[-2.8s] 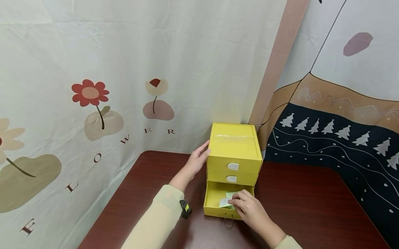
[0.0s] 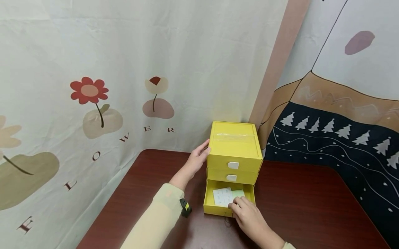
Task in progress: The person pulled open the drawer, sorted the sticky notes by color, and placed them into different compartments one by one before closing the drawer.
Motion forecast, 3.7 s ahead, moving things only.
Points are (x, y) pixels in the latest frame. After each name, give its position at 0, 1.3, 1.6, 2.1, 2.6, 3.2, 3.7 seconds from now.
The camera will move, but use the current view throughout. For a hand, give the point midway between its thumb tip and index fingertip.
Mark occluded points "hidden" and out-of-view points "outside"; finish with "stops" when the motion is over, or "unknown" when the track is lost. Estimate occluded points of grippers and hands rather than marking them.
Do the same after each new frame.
yellow drawer with loop pull: (228, 201) (229, 197) (229, 198) (230, 193) (230, 189) (230, 187) (230, 186)
right hand: (225, 210) (228, 209) (228, 210) (228, 204) (227, 198) (228, 195) (228, 194)

